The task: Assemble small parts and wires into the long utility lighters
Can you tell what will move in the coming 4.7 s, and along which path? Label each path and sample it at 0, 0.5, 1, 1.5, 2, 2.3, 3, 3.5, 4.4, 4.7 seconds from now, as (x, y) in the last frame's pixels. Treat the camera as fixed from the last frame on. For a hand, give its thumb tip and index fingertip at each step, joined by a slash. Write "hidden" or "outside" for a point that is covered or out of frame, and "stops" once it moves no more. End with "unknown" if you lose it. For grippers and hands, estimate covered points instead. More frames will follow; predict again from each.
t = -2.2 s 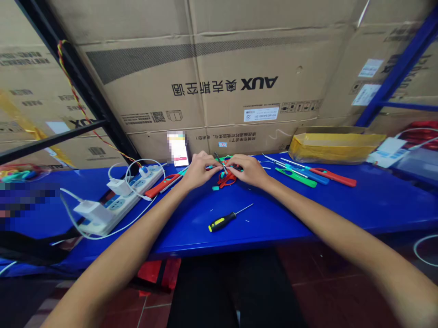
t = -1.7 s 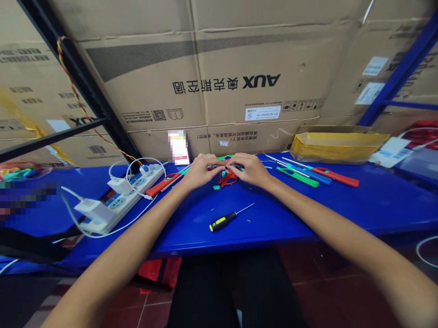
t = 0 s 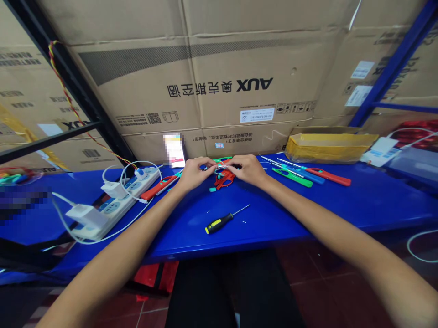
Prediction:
left hand: (217, 166)/(217, 167) (219, 168)/(219, 168) (218, 167)/(219, 168) (216, 166)/(217, 166) (218, 166)/(218, 168) (219, 167)/(219, 168) (219, 169)/(219, 171) (219, 171)/(220, 173) stops

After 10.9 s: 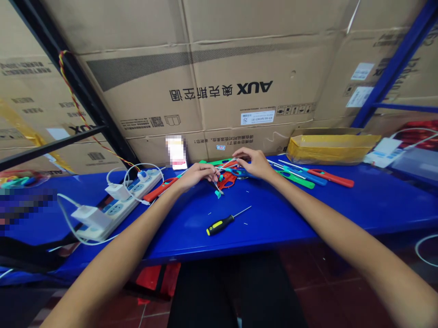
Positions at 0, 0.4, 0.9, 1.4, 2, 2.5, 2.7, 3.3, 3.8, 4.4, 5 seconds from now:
left hand: (218, 172)/(220, 176) (218, 173)/(221, 175) (218, 178)/(221, 179) (219, 172)/(219, 175) (217, 166)/(215, 168) (213, 181)/(219, 176) (214, 177)/(216, 178) (209, 171)/(212, 167) (213, 169)/(214, 168) (222, 169)/(223, 166) (220, 174)/(221, 174)
right hand: (237, 160)/(233, 158) (236, 160)/(233, 159) (238, 158)/(234, 158) (239, 164)/(233, 161) (239, 165)/(232, 164) (242, 159)/(238, 158) (243, 157)/(239, 156) (239, 161)/(235, 160) (236, 164)/(232, 162) (232, 169)/(229, 168) (231, 162)/(235, 161)

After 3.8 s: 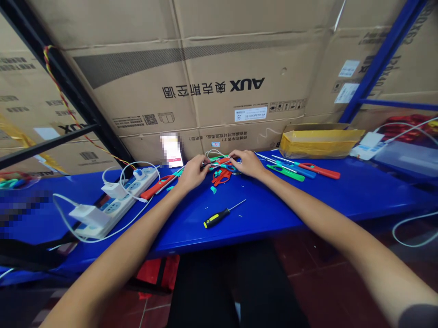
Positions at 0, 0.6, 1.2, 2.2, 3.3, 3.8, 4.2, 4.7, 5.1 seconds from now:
left hand: (209, 166)/(210, 165) (217, 166)/(218, 163) (215, 171)/(216, 171) (213, 164)/(211, 163) stops
right hand: (231, 160)/(227, 159) (227, 166)/(224, 165) (226, 159)/(230, 158) (224, 162)/(228, 162) (221, 166)/(224, 161) (220, 166)/(223, 163) (223, 164)/(224, 163) stops

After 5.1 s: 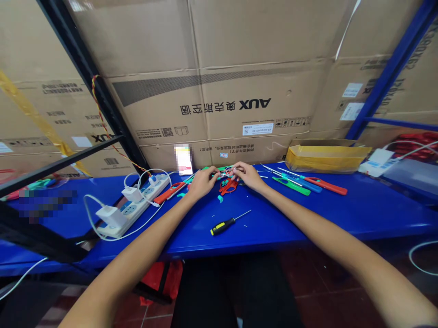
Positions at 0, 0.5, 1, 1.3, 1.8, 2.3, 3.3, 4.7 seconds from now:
left hand: (219, 174)/(219, 175) (221, 173)/(220, 175) (220, 173)/(219, 175) (220, 172)/(220, 173) (221, 173)/(221, 174) (224, 175)/(223, 173) (225, 175)/(223, 174) (228, 180)/(226, 174)
right hand: (230, 170)/(232, 171) (230, 170)/(228, 170) (232, 169)/(229, 166) (231, 169)/(232, 166) (229, 173)/(230, 171) (227, 174)/(231, 170) (225, 175)/(233, 175) (225, 180)/(230, 178)

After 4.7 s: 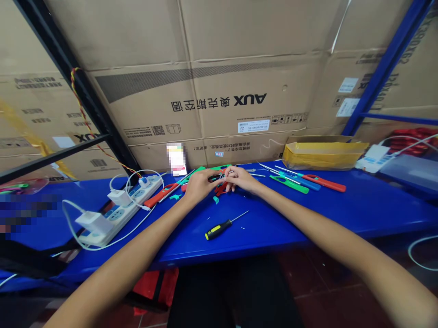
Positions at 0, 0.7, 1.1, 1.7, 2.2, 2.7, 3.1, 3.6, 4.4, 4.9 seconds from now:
small lighter igniter part with thin white wires: (221, 177) (215, 172) (216, 171) (216, 167) (217, 169) (218, 168) (220, 166) (224, 172) stops
left hand: (224, 180)/(222, 173) (214, 169)/(214, 167) (212, 166)/(215, 163) (210, 164)/(214, 162) (209, 162)/(214, 161) (209, 162)/(214, 159) (214, 169)/(216, 165) (218, 177)/(222, 174) (211, 177)/(218, 174) (211, 174)/(215, 170)
right hand: (221, 180)/(226, 178) (225, 179)/(225, 178) (222, 187)/(222, 182) (224, 186)/(224, 183) (225, 186)/(224, 183) (228, 178)/(224, 179) (232, 167)/(229, 167) (227, 167)/(228, 167) (229, 165)/(225, 163) (231, 162)/(229, 160)

